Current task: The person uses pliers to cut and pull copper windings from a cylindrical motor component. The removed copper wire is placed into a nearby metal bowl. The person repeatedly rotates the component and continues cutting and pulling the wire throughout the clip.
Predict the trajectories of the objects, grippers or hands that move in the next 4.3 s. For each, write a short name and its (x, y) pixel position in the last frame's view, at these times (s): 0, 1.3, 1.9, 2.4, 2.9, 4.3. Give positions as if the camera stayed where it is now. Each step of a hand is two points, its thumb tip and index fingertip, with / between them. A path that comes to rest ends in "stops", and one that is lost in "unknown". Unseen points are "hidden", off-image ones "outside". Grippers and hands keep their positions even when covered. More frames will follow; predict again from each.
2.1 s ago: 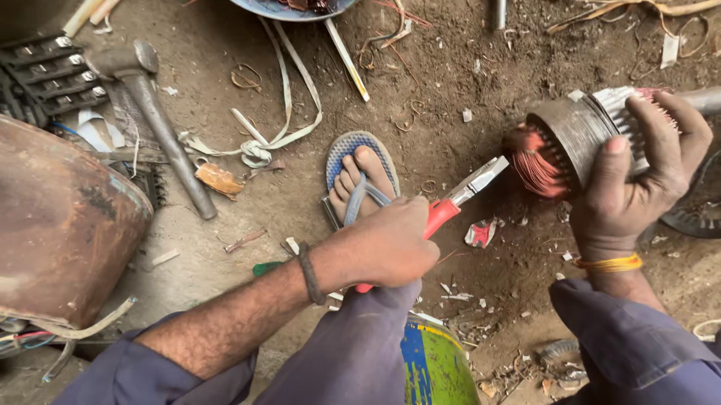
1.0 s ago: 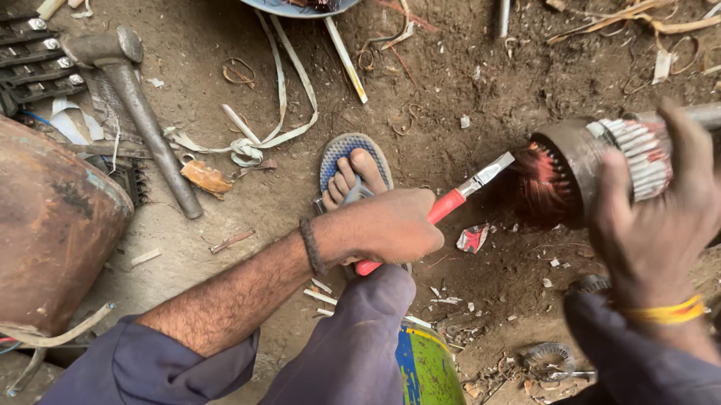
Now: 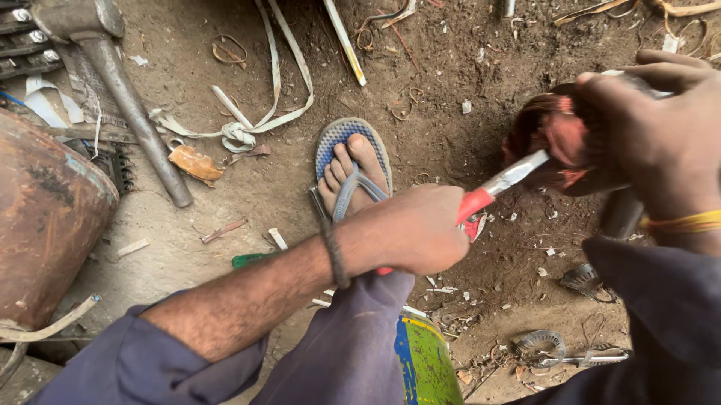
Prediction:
red-handled pliers: (473, 204) (453, 75) outside outside (371, 138) (444, 176)
cylindrical motor stator with copper windings: (586, 133) (574, 133) (572, 129) (569, 131) (570, 133) (584, 129)
left hand: (455, 238)/(443, 237) (430, 133)/(452, 27) (406, 121)/(406, 76) (404, 121)/(376, 45) (426, 160)/(419, 90) (418, 204)/(416, 163)
right hand: (591, 84)/(623, 76) (666, 63)/(618, 65) (675, 66)/(617, 71) (620, 59)/(619, 74) (623, 62)/(628, 79) (637, 63)/(644, 71)

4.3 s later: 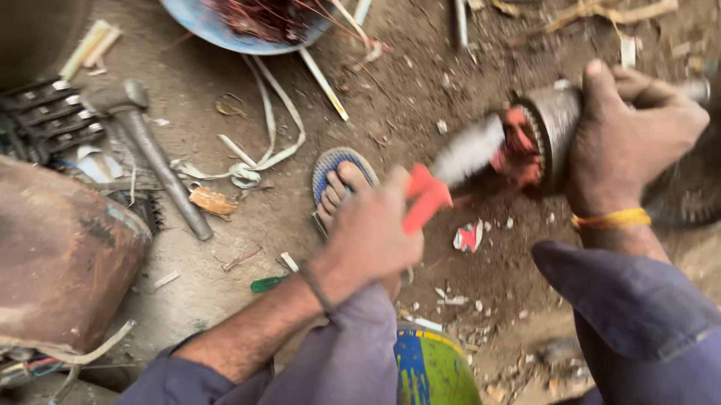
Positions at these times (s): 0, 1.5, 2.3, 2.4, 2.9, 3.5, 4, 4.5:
red-handled pliers: (430, 191) (434, 227) (355, 143) (365, 157) (397, 184) (471, 183) (448, 156) (413, 200)
cylindrical motor stator with copper windings: (554, 135) (549, 191) (535, 192) (539, 191) (529, 229) (543, 226) (548, 146) (545, 146)
left hand: (408, 219)/(403, 182) (413, 238)/(405, 210) (350, 189)/(337, 154) (356, 199)/(345, 168) (391, 229)/(394, 177) (479, 242)/(472, 229) (447, 215)/(456, 169) (391, 238)/(409, 202)
right hand: (590, 71)/(600, 76) (576, 195)/(598, 172) (536, 162)/(611, 148) (534, 161)/(583, 164) (512, 243)/(588, 199) (516, 272)/(576, 203) (510, 203)/(603, 130) (592, 114)/(582, 101)

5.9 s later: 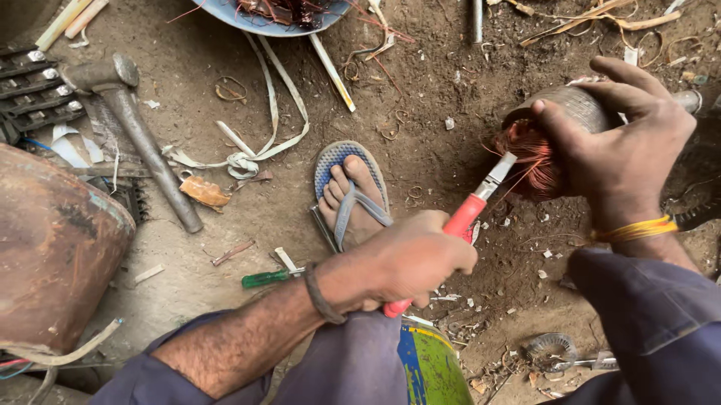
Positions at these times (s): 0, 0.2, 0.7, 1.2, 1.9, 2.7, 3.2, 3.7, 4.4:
red-handled pliers: (465, 216) (458, 225) (453, 223) (466, 217) (468, 256) (477, 261) (470, 268) (479, 263) (481, 256)
cylindrical motor stator with copper windings: (561, 135) (552, 140) (554, 140) (531, 126) (512, 127) (529, 129) (515, 129) (521, 125) (527, 138)
left hand: (466, 263)/(444, 270) (457, 274)/(434, 283) (453, 268)/(433, 262) (475, 249)/(464, 259) (483, 299)/(474, 280) (484, 305)/(458, 275) (479, 313)/(457, 287) (485, 312)/(454, 268) (483, 302)/(451, 259)
right hand: (544, 113)/(579, 87) (538, 121)/(570, 97) (550, 114)/(566, 99) (514, 91)/(541, 96) (521, 96)/(572, 83) (514, 109)/(572, 138) (499, 109)/(569, 130) (517, 98)/(584, 103) (493, 125)/(528, 93)

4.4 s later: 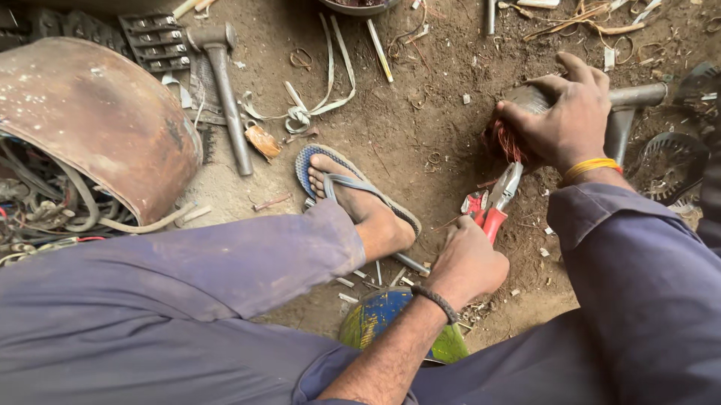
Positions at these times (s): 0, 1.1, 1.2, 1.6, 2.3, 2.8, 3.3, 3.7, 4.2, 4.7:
red-handled pliers: (488, 219) (400, 299) (391, 215) (386, 71) (486, 212) (489, 230) (488, 214) (488, 206) (477, 326) (360, 50)
cylindrical motor stator with copper windings: (530, 121) (529, 115) (524, 112) (521, 114) (516, 115) (511, 118) (505, 116) (505, 111) (519, 115) (509, 107)
bundle of copper wire strands: hidden (436, 153) (431, 51) hidden hidden hidden hidden hidden hidden hidden
bundle of copper wire strands: hidden hidden hidden hidden hidden hidden hidden hidden (498, 195) outside
left hand: (488, 258)/(461, 226) (413, 334)/(414, 305) (397, 262)/(397, 245) (407, 108)/(402, 114) (484, 246)/(471, 248) (491, 265)/(472, 257) (487, 250)/(480, 255) (489, 245)/(477, 248) (478, 309)/(467, 308) (383, 104)/(377, 106)
right hand: (502, 108)/(531, 86) (508, 96)/(532, 76) (502, 98)/(526, 80) (513, 81)/(526, 75) (489, 97)/(520, 83) (477, 115)/(501, 96) (464, 119)/(490, 92) (465, 109)/(494, 86) (483, 93)/(516, 70) (491, 75)/(520, 68)

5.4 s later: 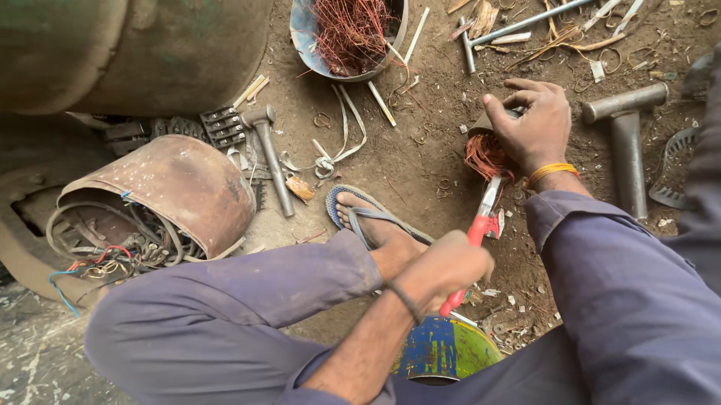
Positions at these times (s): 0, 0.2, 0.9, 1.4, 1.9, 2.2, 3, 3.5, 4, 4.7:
red-handled pliers: (479, 231) (478, 216) (338, 216) (397, 202) (443, 188) stops
bundle of copper wire strands: hidden hidden (482, 204) (482, 204) (483, 203) (484, 191) (366, 127) hidden hidden hidden
bundle of copper wire strands: hidden hidden hidden hidden hidden hidden hidden hidden (479, 173) (267, 2)
left hand: (483, 272)/(472, 275) (486, 256)/(474, 262) (354, 258)/(347, 250) (413, 201)/(404, 208) (471, 183)/(478, 183) (456, 176)/(463, 181) (347, 190)/(369, 235) (433, 108)/(420, 136) (445, 160)/(449, 181) (302, 6)/(311, 23)
right hand: (485, 99)/(502, 109) (474, 108)/(500, 111) (484, 101)/(508, 102) (491, 100)/(507, 106) (468, 127)/(506, 111) (461, 139)/(497, 112) (479, 125)/(506, 104) (506, 92)/(510, 97) (472, 138)/(499, 117) (477, 128)/(505, 110)

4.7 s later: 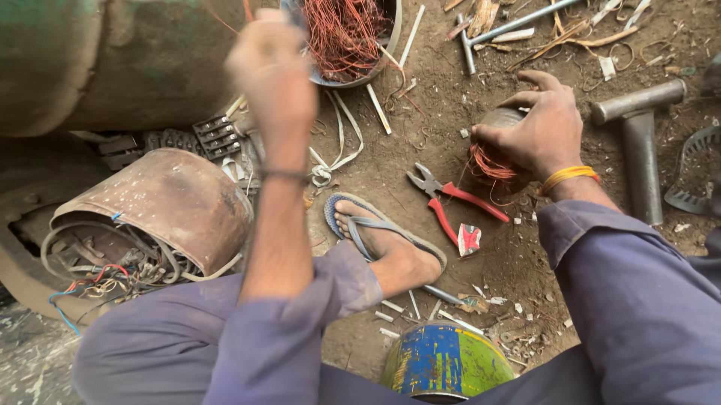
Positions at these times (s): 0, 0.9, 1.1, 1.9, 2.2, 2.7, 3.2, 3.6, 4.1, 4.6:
bundle of copper wire strands: hidden (484, 165) (485, 167) (488, 166) (422, 183) (323, 11) hidden hidden hidden hidden
bundle of copper wire strands: hidden hidden hidden hidden hidden hidden (481, 170) (474, 223) (477, 162) (295, 153)
left hand: (283, 16)/(294, 33) (482, 171)/(479, 170) (477, 177)/(480, 175) (476, 151)/(485, 176) (376, 199)/(392, 239) (311, 18)/(306, 37) (471, 171)/(479, 170) (450, 164)/(460, 190) (418, 114)/(436, 133) (214, 82)/(256, 127)

